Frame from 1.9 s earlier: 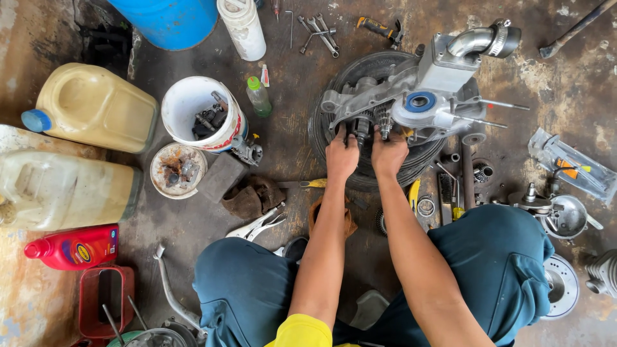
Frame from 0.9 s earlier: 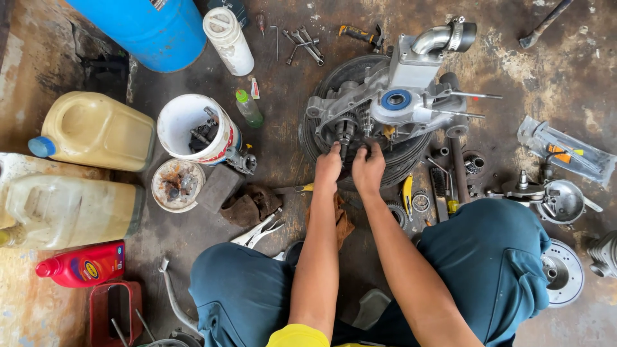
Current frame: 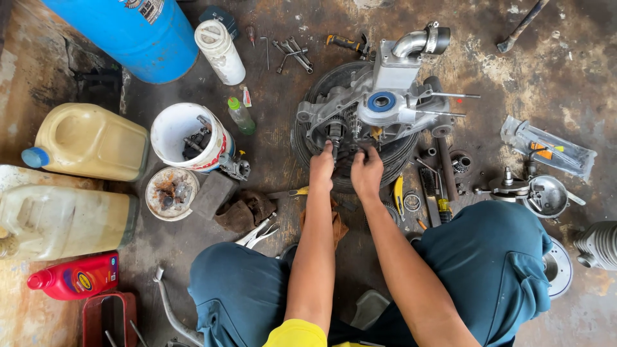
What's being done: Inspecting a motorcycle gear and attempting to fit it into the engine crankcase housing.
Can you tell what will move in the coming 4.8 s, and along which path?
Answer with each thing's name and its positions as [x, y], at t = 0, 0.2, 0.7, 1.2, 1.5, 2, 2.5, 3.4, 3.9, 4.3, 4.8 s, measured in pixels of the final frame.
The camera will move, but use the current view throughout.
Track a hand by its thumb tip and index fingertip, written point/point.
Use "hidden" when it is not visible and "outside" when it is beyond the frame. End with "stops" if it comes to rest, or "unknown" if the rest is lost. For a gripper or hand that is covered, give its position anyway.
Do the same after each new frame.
left hand: [332, 138]/[332, 153] [327, 137]/[326, 152] [327, 129]/[323, 133] [319, 133]/[322, 142] [321, 131]/[323, 141] [293, 145]/[310, 145] [296, 148]/[313, 149] [302, 146]/[316, 147] [305, 136]/[319, 140] [308, 130]/[319, 137] [314, 132]/[317, 140]
right hand: [364, 154]/[358, 144] [351, 158]/[348, 134] [343, 165]/[349, 150] [345, 162]/[355, 140] [344, 161]/[354, 138] [349, 159]/[349, 152] [355, 158]/[357, 135] [351, 158]/[348, 145] [354, 157]/[354, 141] stops

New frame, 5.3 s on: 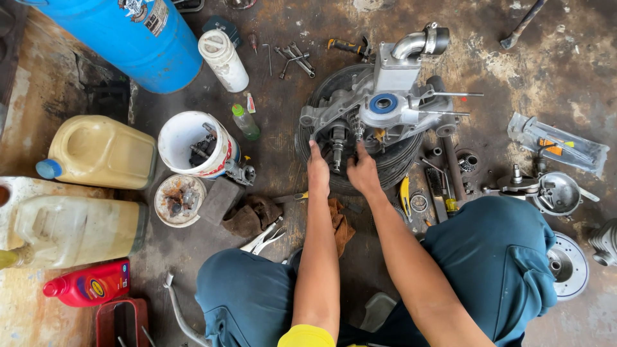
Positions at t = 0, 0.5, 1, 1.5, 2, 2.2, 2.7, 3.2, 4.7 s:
left hand: [313, 137]/[320, 145] [308, 142]/[322, 144] [306, 144]/[320, 146] [309, 143]/[322, 145] [307, 143]/[322, 146] [308, 142]/[323, 144] [320, 141]/[321, 143] [348, 168]/[325, 139] [342, 154]/[328, 146]

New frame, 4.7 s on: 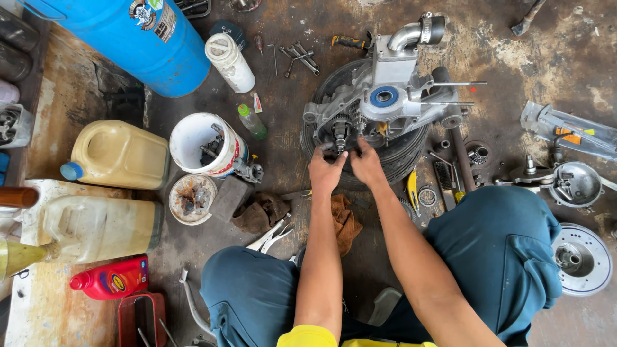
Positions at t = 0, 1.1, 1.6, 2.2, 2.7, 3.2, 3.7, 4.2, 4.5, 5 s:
left hand: [343, 154]/[329, 147] [344, 153]/[335, 151] [343, 153]/[336, 151] [343, 151]/[331, 134] stops
right hand: [353, 152]/[354, 139] [350, 149]/[348, 147] [350, 151]/[347, 142] [347, 150]/[347, 135] [344, 151]/[345, 140] [352, 149]/[357, 130] [347, 149]/[344, 147] stops

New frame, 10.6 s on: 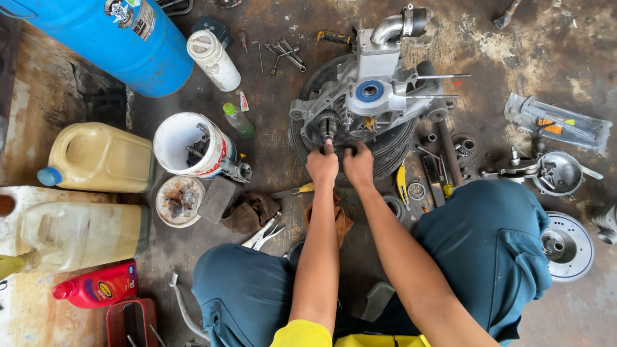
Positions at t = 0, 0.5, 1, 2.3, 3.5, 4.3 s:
dark steel gear on splined shaft: [328, 125] [330, 124] [342, 122] stops
left hand: [327, 142]/[329, 151] [334, 151]/[322, 148] [297, 111]/[292, 106] [292, 84]/[293, 90] [286, 82]/[289, 95] [286, 84]/[287, 94]
right hand: [348, 149]/[348, 146] [348, 150]/[349, 147] [344, 143]/[344, 151] [353, 141]/[344, 137] [341, 135]/[340, 144] [333, 135]/[350, 136]

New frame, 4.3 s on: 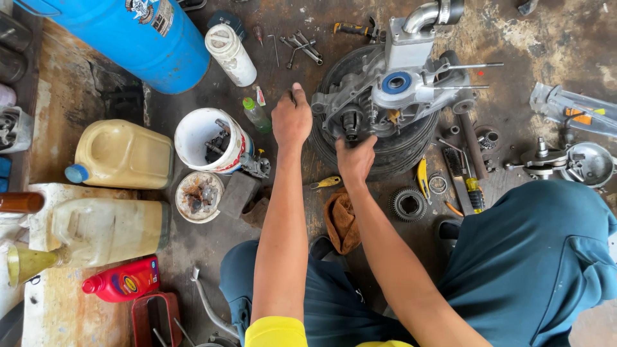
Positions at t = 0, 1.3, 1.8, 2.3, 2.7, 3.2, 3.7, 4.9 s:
right hand: [343, 138]/[361, 138] [342, 143]/[362, 133] [357, 136]/[347, 140] [360, 131]/[344, 135] [352, 131]/[352, 134] [358, 138]/[342, 138] [365, 130]/[339, 131] [351, 131]/[344, 143]

